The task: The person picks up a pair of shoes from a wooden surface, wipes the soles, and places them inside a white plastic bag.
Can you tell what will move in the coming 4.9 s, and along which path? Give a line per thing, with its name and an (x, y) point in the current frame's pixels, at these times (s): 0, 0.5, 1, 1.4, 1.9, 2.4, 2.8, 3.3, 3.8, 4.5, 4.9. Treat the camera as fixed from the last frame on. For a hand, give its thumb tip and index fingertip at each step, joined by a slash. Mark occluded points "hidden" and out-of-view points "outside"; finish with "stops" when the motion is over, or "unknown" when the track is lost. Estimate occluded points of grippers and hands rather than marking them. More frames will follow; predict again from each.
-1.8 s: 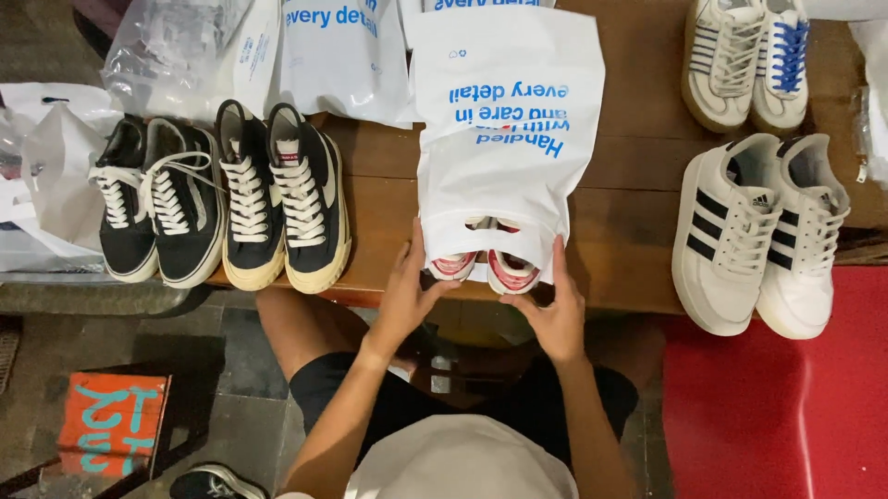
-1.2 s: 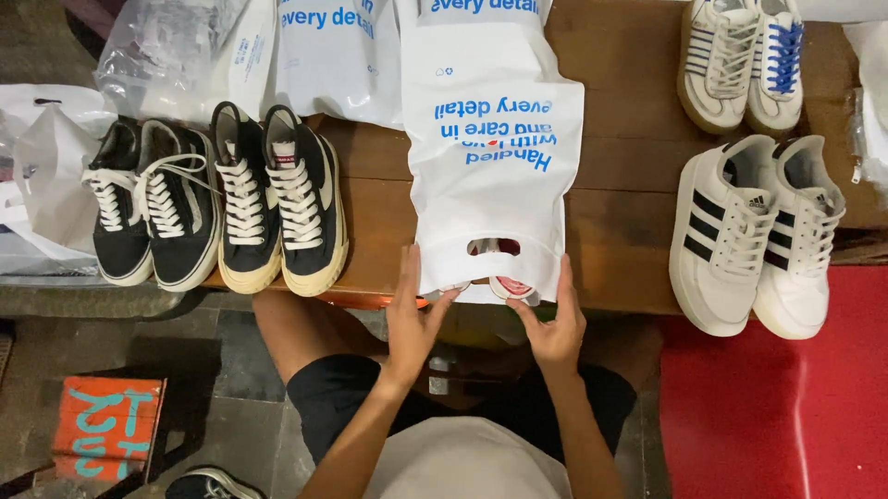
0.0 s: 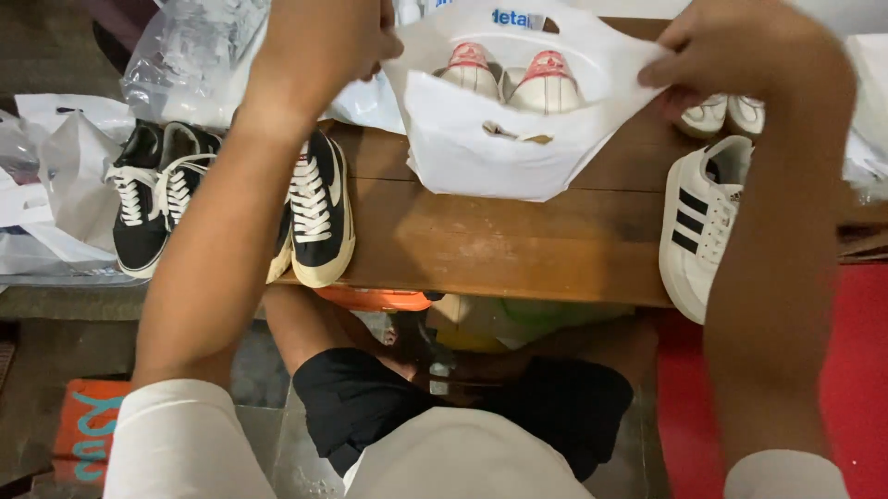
white plastic bag with blue lettering: (506, 118) (519, 127) (533, 137) (569, 257) (601, 262) (595, 255) (573, 228) (499, 192) (494, 192) stops
pair of white sneakers with red heels: (508, 80) (502, 90) (495, 101) hidden hidden hidden hidden hidden hidden hidden hidden

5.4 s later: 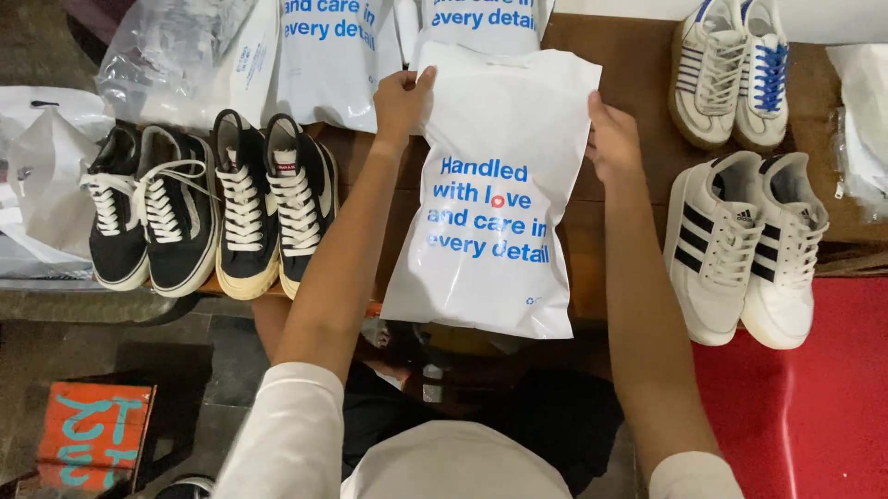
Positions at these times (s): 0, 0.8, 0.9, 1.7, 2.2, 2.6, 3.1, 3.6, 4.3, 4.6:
white plastic bag with blue lettering: (493, 191) (501, 166) (503, 167) (511, 161) (486, 161) (448, 175) (440, 183) (472, 216) (482, 204) (479, 206)
left hand: (430, 69)/(428, 84) (395, 59)/(346, 71) (391, 54)/(334, 69) (369, 52)/(356, 58) (392, 33)/(383, 46) (359, 71)/(362, 81) (356, 100)/(352, 92) (407, 124)/(409, 121) (396, 101)/(400, 115) (404, 106)/(391, 121)
right hand: (590, 93)/(575, 108) (651, 74)/(664, 75) (666, 72)/(683, 78) (726, 80)/(737, 70) (462, 72)/(514, 49) (411, 90)/(417, 70) (431, 167)/(435, 140) (472, 205)/(483, 180) (571, 101)/(576, 108) (489, 57)/outside

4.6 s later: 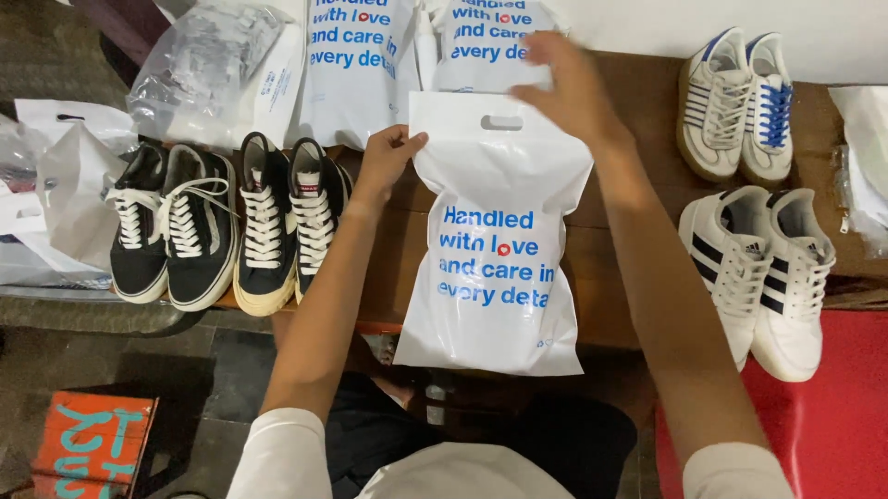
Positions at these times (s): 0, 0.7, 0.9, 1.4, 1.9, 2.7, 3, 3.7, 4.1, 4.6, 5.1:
white plastic bag with blue lettering: (494, 233) (496, 236) (495, 236) (497, 234) (497, 235) (495, 236) (495, 236) (496, 243) (499, 232) (531, 165) (526, 210)
left hand: (425, 135)/(412, 150) (427, 136)/(418, 149) (427, 135)/(419, 149) (424, 134)/(420, 146) (420, 135)/(419, 145) (419, 131)/(420, 135) (418, 130)/(421, 134) (435, 144)/(438, 168) (432, 144)/(428, 150) (392, 127)/(361, 172) (387, 163)/(357, 203)
right hand: (511, 94)/(524, 39) (433, 143)/(428, 124) (433, 143)/(431, 122) (459, 147)/(448, 102) (531, 150)/(520, 111) (597, 154)/(595, 120) (595, 140)/(603, 124) (576, 170)/(603, 139) (592, 154)/(633, 107) (703, 160)/(706, 105) (691, 185)/(672, 143)

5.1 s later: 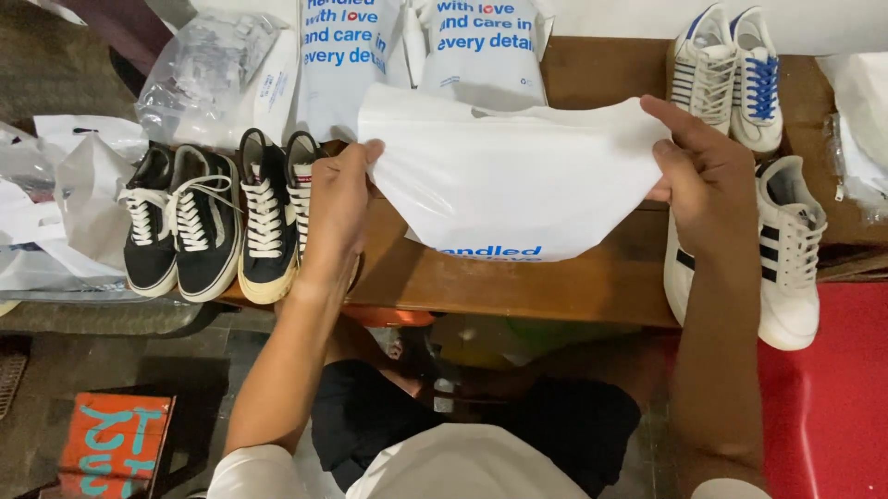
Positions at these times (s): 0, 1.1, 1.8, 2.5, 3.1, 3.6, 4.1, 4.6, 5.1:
white plastic bag with blue lettering: (506, 180) (518, 191) (501, 244) (500, 231) (500, 230) (498, 227) (498, 230) (500, 224) (501, 209)
left hand: (373, 143)/(344, 179) (540, 134)/(529, 92) (538, 156)/(512, 154) (498, 117)/(451, 130) (481, 141)/(442, 134) (463, 151)/(450, 136) (455, 147)/(454, 139) (446, 126)/(454, 133) (448, 118)/(440, 108)
right hand: (663, 147)/(645, 108) (655, 137)/(621, 126) (595, 154)/(595, 144) (536, 144)/(561, 142) (545, 150)/(561, 135) (582, 114)/(565, 122) (564, 121)/(563, 123) (568, 112)/(559, 114) (571, 131)/(574, 120)

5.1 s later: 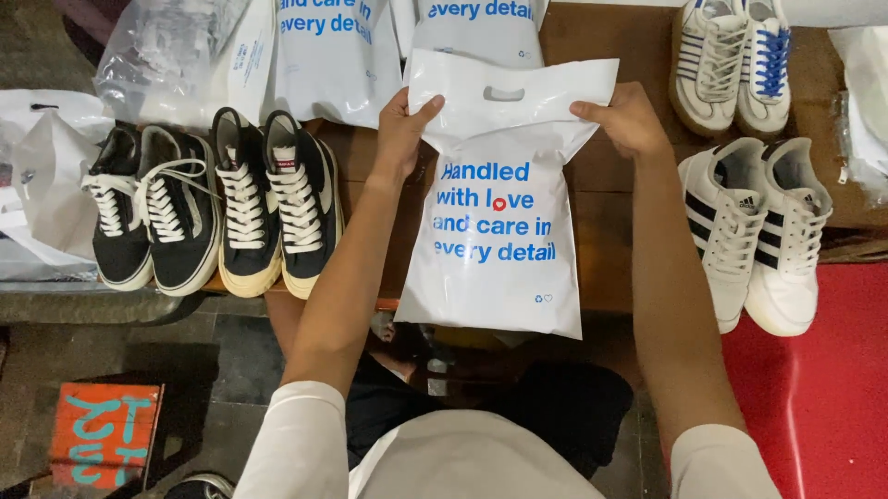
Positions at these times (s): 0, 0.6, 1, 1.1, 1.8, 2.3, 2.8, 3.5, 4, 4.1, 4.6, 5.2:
left hand: (440, 97)/(431, 85) (435, 88)/(408, 62) (499, 192)/(501, 155) (498, 190)/(502, 159) (489, 185)/(500, 166) (490, 146)/(508, 135) (489, 147)/(502, 143) (418, 113)/(416, 121) (426, 88)/(428, 103) (431, 88)/(431, 101) (446, 90)/(433, 84) (443, 93)/(433, 106)
right hand: (570, 110)/(574, 98) (590, 90)/(618, 74) (501, 202)/(519, 160) (502, 200)/(514, 162) (499, 199)/(510, 166) (506, 147)/(504, 132) (503, 153)/(502, 148) (588, 127)/(600, 145) (590, 103)/(581, 105) (585, 104)/(580, 102) (575, 101)/(574, 97) (572, 103)/(560, 114)

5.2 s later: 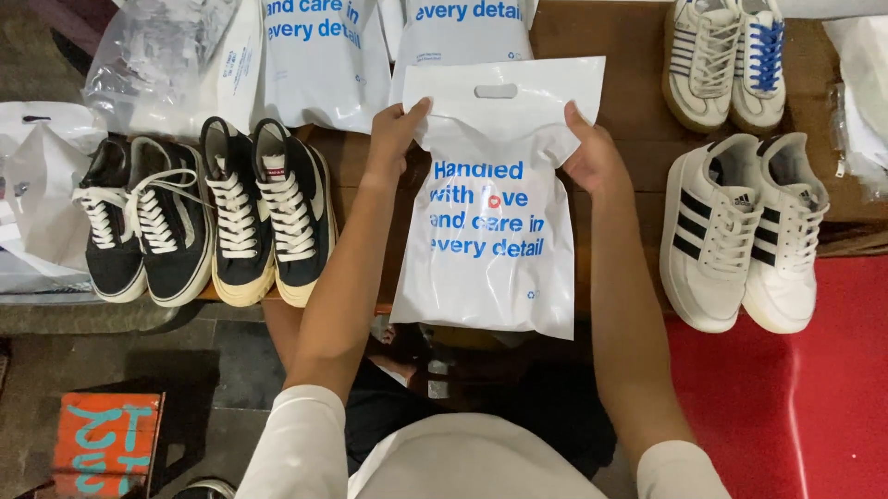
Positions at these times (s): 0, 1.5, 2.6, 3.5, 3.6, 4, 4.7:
white plastic bag with blue lettering: (491, 197) (520, 208) (508, 181) (558, 248) (559, 243) (566, 220) (606, 118)
left hand: (432, 97)/(422, 109) (399, 166)/(374, 91) (424, 156)/(433, 140) (498, 158)/(477, 170) (485, 147)/(481, 134) (470, 148)/(487, 111) (469, 152)/(486, 113)
right hand: (561, 104)/(550, 114) (667, 155)/(687, 94) (577, 165)/(568, 152) (651, 229)/(688, 215) (590, 265)/(646, 240) (516, 291)/(552, 242) (596, 197)/(640, 155)

